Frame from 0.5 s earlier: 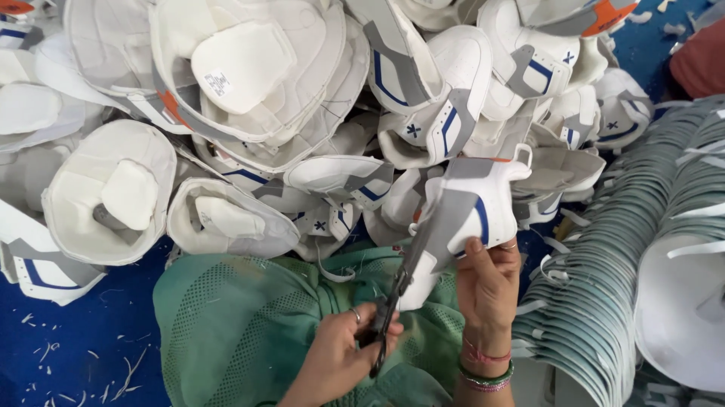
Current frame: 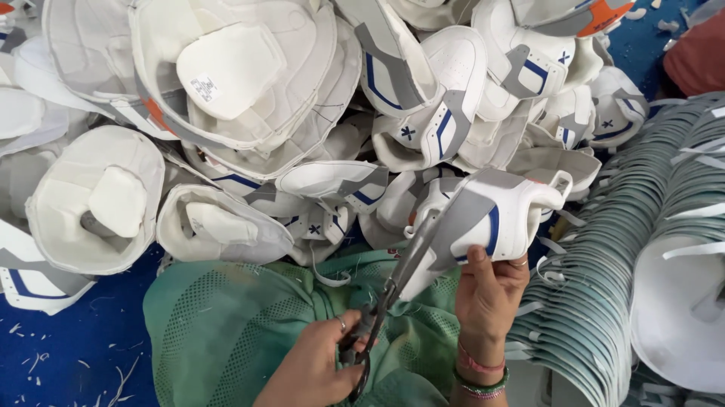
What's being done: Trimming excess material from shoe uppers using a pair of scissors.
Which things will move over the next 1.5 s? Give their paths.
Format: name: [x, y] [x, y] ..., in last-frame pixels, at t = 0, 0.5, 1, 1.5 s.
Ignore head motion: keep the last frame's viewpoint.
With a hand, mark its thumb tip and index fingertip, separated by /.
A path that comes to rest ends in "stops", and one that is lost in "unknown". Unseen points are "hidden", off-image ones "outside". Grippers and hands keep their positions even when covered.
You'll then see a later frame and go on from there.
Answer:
large black-handled scissors: [385, 300] [358, 275] [380, 283] [369, 278]
white shoe upper with grey, blue and orange trim: [481, 222] [451, 244] [498, 242] [482, 233]
left hand: [362, 361]/[367, 334] [351, 336]/[357, 304] [340, 323]/[331, 283] [350, 330]/[350, 298]
right hand: [480, 248]/[497, 232] [510, 241]/[467, 217] [480, 275]/[488, 280] [456, 278]/[471, 233]

